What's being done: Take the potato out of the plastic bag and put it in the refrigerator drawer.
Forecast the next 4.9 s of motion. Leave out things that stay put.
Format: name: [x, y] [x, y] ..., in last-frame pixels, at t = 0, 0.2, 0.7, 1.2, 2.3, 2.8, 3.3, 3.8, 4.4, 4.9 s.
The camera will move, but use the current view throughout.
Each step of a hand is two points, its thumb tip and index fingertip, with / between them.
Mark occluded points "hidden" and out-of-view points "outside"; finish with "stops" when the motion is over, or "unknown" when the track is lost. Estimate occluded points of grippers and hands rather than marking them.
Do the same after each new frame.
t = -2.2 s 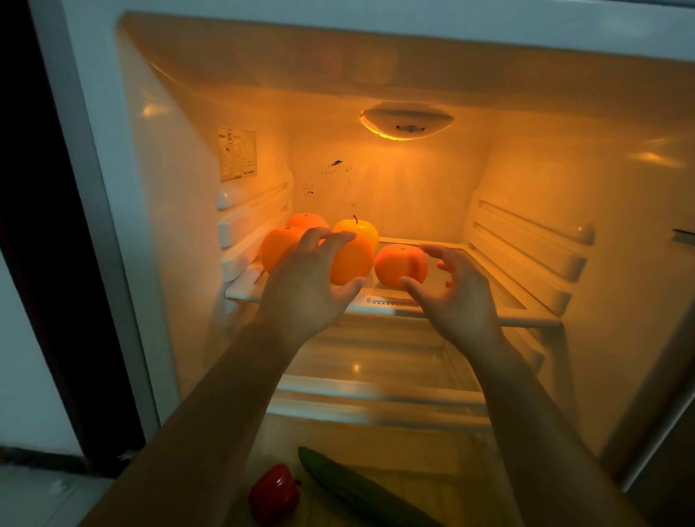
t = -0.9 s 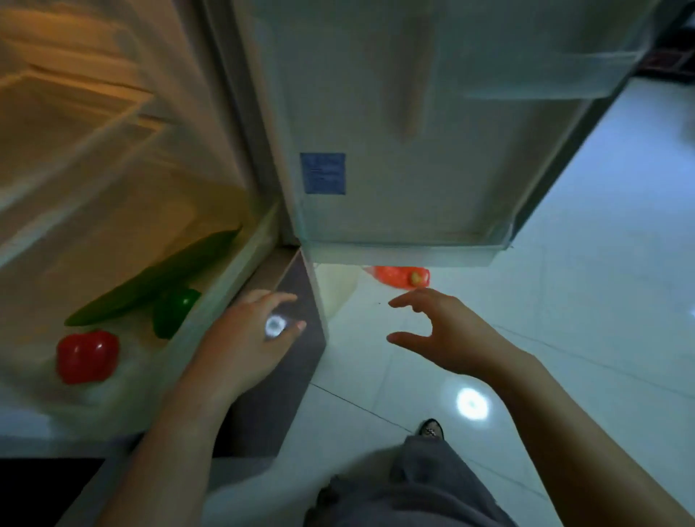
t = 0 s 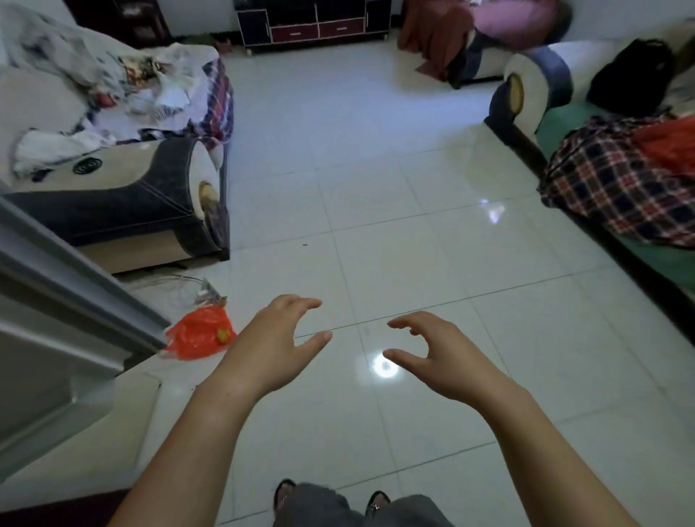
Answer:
left hand: [332, 327]/[325, 292] [331, 267]/[324, 243] [311, 133]/[306, 124] [233, 106]/[221, 106] [125, 246]/[114, 262] [200, 321]/[187, 329] [223, 327]/[201, 343] [226, 329]/[209, 344] stops
right hand: [384, 349]/[385, 321] [373, 285]/[374, 266] [342, 136]/[345, 127] [255, 93]/[249, 91] [134, 224]/[119, 232] [203, 310]/[182, 320] [204, 328]/[192, 334] [217, 324]/[207, 332] [222, 332]/[214, 340] [222, 331]/[214, 339]

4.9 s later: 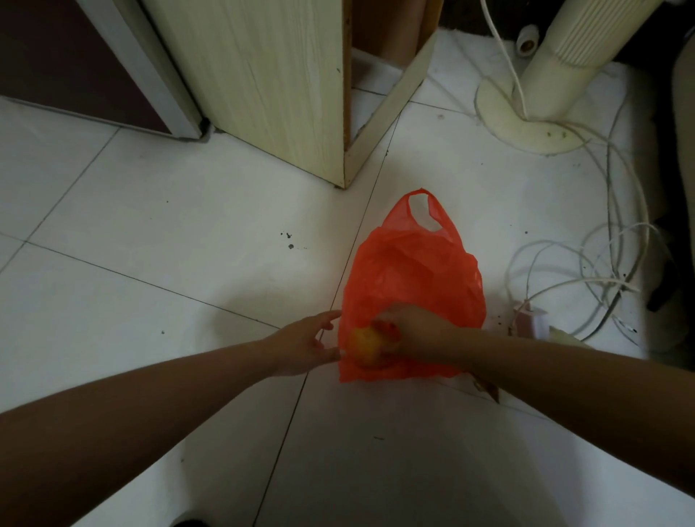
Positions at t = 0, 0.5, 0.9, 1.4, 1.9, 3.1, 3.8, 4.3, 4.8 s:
yellow potato: [371, 344] [377, 308] [383, 273] [383, 269] [441, 252] hidden hidden hidden hidden
left hand: [351, 352]/[347, 305] [339, 348]/[333, 306] [348, 284]/[340, 258] [369, 259]/[368, 266] [386, 251]/[366, 226] unknown
right hand: [374, 346]/[367, 315] [380, 321]/[383, 284] [382, 281]/[388, 244] [379, 304]/[387, 238] [433, 294]/[447, 227] unknown

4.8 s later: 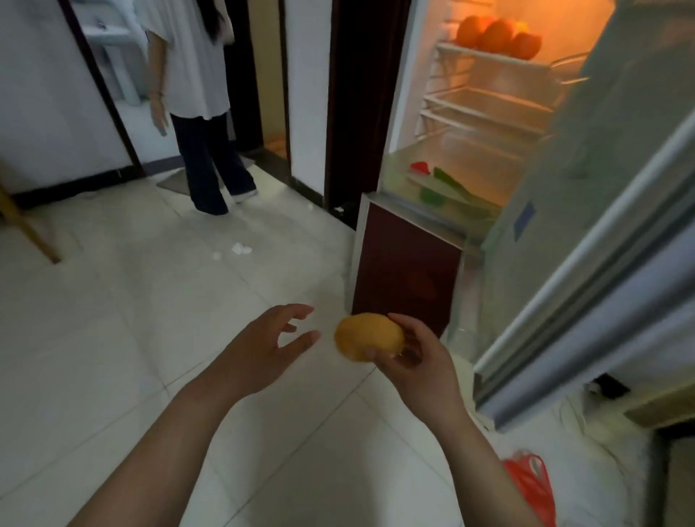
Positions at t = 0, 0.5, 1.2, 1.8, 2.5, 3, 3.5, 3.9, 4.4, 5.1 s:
yellow potato: [369, 337] [373, 184] [427, 123] [442, 131] [441, 129] [424, 150] stops
green bell pepper: [432, 196] [432, 196] [432, 196] [432, 196] [432, 196] [434, 190] [445, 184] [442, 180] [446, 173] [444, 169]
left hand: [320, 331]/[317, 305] [352, 207]/[352, 200] [402, 149]/[404, 144] [426, 156]/[427, 165] [432, 168]/[442, 155] [416, 178]/[418, 174] [419, 177]/[420, 176] [421, 175]/[424, 174] [428, 173]/[433, 161] [425, 174]/[430, 163]
right hand: [369, 354]/[386, 320] [380, 222]/[393, 205] [430, 160]/[444, 153] [446, 161]/[461, 160] [439, 167]/[449, 157] [433, 186]/[448, 180] [437, 186]/[454, 179] [435, 184]/[449, 178] stops

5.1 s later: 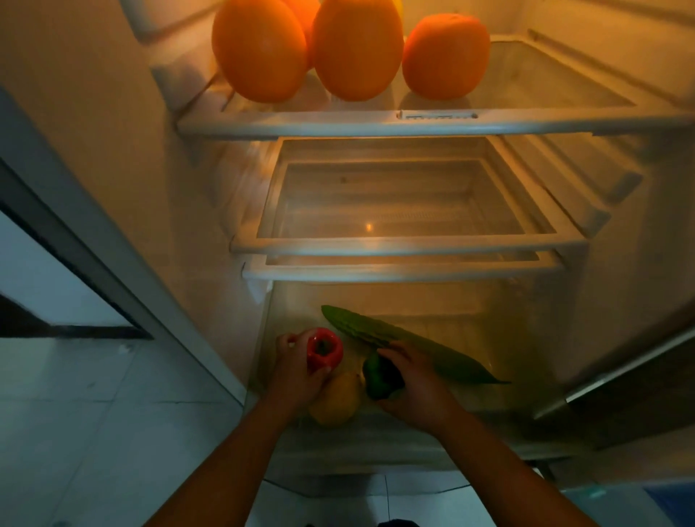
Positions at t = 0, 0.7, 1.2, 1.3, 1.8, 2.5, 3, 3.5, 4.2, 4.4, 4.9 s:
red bell pepper: [323, 350] [318, 357] [323, 286] stops
green bell pepper: [382, 375] [383, 374] [377, 296] stops
clear plastic refrigerator drawer: [410, 380] [410, 380] [410, 380] [410, 380] [398, 387] [398, 347] [395, 313] [395, 314] [396, 309] [395, 305] [393, 304]
left hand: [330, 368]/[318, 328] [336, 385]/[323, 346] [342, 399]/[337, 384] [347, 402]/[341, 388] [354, 471]/[350, 442] [348, 410]/[347, 402] [349, 349]/[345, 348] [334, 362]/[332, 339] [331, 379]/[340, 323] [333, 373]/[340, 313] [332, 377]/[339, 309]
right hand: [371, 399]/[376, 346] [381, 386]/[399, 331] [409, 397]/[408, 380] [409, 409]/[408, 382] [432, 473]/[431, 439] [434, 404]/[432, 391] [432, 340]/[425, 339] [431, 354]/[429, 333] [423, 351]/[427, 320] [421, 343]/[425, 314] [417, 342]/[424, 311]

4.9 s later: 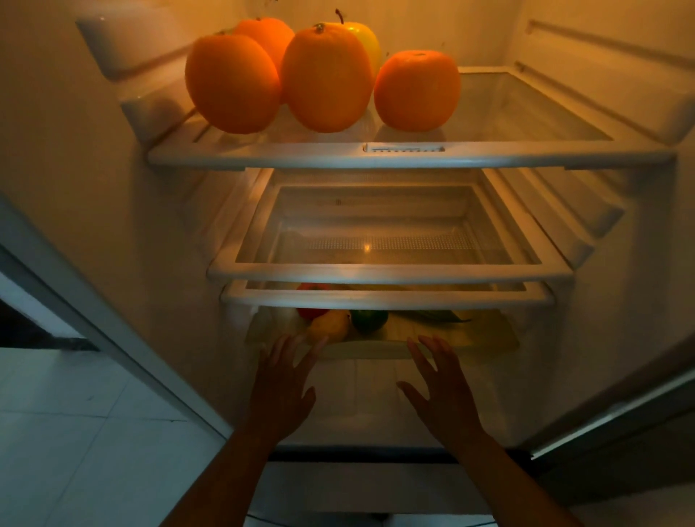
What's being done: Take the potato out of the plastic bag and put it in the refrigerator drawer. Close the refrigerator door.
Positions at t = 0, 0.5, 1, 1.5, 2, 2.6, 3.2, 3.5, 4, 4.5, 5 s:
clear plastic refrigerator drawer: [380, 330] [356, 347] [356, 347] [356, 347] [356, 347] [356, 347] [356, 347] [356, 347] [356, 347] hidden hidden
dark red refrigerator door: outside outside outside outside outside outside outside outside outside [513, 320] [442, 222]
left hand: [316, 405]/[324, 334] [307, 409]/[309, 354] [313, 495]/[329, 464] outside outside outside unknown
right hand: [402, 372]/[412, 339] [401, 397]/[418, 363] outside/[453, 510] outside unknown

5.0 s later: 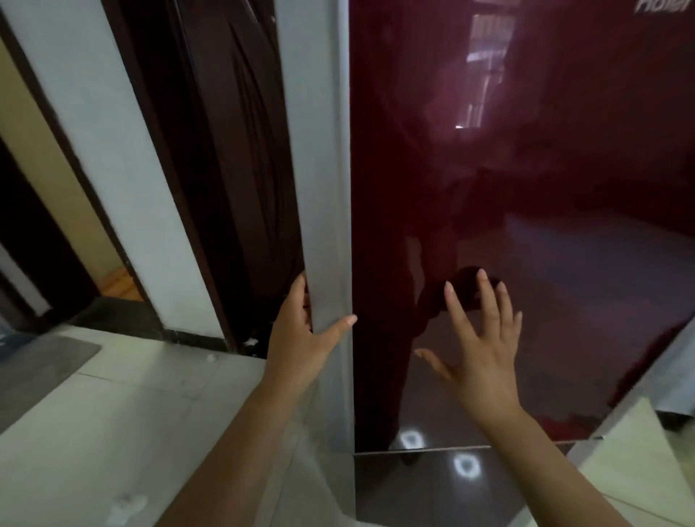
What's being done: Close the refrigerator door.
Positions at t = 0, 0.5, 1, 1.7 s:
dark red refrigerator door: [510, 217] [482, 211] [492, 213] [489, 221]
left hand: [355, 314]/[316, 264] [356, 278]/[311, 240] [357, 267]/[317, 233] [359, 304]/[329, 273]
right hand: [419, 348]/[451, 283] [427, 325]/[449, 263] [427, 316]/[448, 252] [436, 315]/[449, 262]

